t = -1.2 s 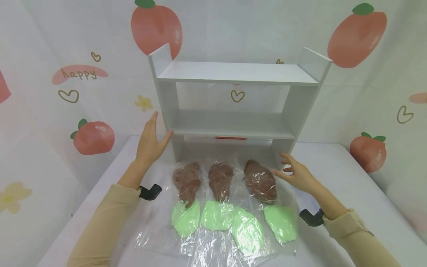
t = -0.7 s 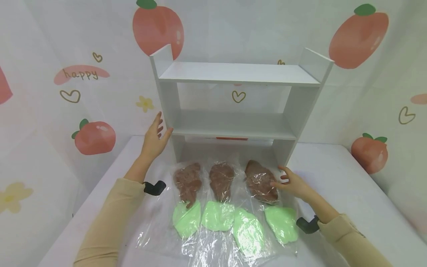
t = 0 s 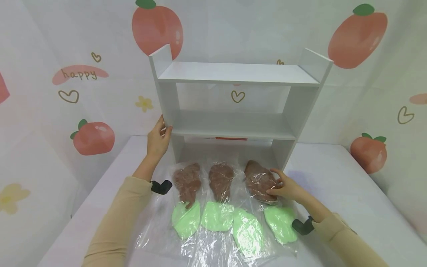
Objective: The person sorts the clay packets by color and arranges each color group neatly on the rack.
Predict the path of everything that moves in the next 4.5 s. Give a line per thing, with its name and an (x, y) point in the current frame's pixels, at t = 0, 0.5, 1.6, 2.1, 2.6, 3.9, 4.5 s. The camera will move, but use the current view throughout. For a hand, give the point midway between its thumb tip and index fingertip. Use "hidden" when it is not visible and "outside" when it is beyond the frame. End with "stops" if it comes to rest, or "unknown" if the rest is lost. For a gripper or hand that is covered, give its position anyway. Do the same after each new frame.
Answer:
brown clay packet: (261, 182) (260, 181) (264, 176) (264, 174) (262, 172) (246, 120) (231, 98)
right hand: (267, 182) (265, 181) (273, 175) (273, 173) (274, 170) (262, 117) (245, 94)

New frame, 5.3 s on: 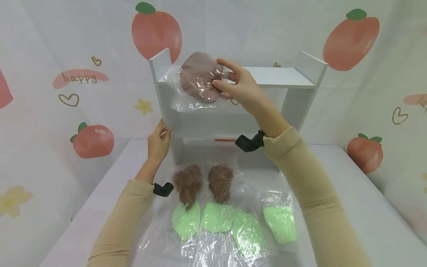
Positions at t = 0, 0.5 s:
brown clay packet: (201, 77) (191, 76)
right hand: (212, 70) (200, 67)

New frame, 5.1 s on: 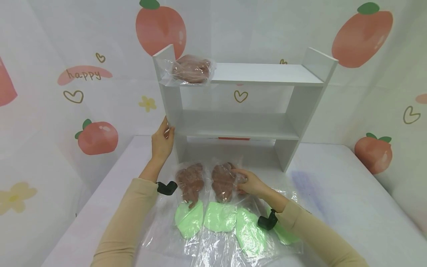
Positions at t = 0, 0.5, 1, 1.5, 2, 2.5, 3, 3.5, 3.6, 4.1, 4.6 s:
brown clay packet: (224, 181) (223, 180) (226, 177) (226, 174) (227, 171) (229, 168) (232, 163) (237, 148) (238, 144) (241, 123) (245, 102)
right hand: (233, 180) (236, 178) (239, 173) (241, 171) (243, 168) (245, 163) (250, 154) (256, 144) (258, 141) (264, 120) (267, 96)

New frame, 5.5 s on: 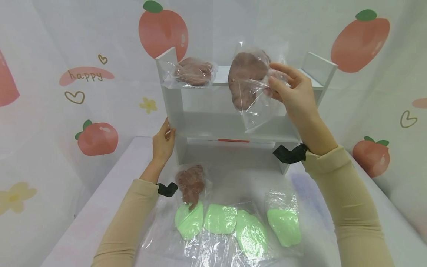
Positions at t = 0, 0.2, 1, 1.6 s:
brown clay packet: (248, 79) (248, 75) (242, 72) (236, 72)
right hand: (267, 71) (266, 66) (254, 62) (249, 61)

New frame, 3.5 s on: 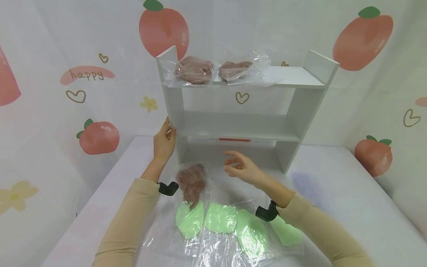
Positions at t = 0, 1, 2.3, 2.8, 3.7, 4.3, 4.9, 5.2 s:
brown clay packet: (191, 182) (191, 182) (191, 185) (195, 184) (207, 179) (213, 175) (222, 171) (226, 166)
right hand: (222, 161) (202, 175) (199, 181) (202, 179) (215, 173) (223, 169) (231, 166) (237, 163)

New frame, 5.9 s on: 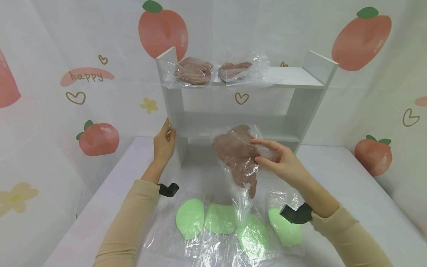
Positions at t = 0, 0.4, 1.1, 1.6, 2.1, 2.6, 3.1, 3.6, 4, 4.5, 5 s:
brown clay packet: (239, 156) (245, 147) (263, 134) (278, 120) (284, 100) (287, 82) (294, 67) (295, 62) (292, 61) (288, 66) (286, 70)
right hand: (251, 152) (260, 144) (281, 130) (301, 118) (308, 97) (311, 77) (314, 61) (313, 52) (306, 50) (303, 53) (302, 56)

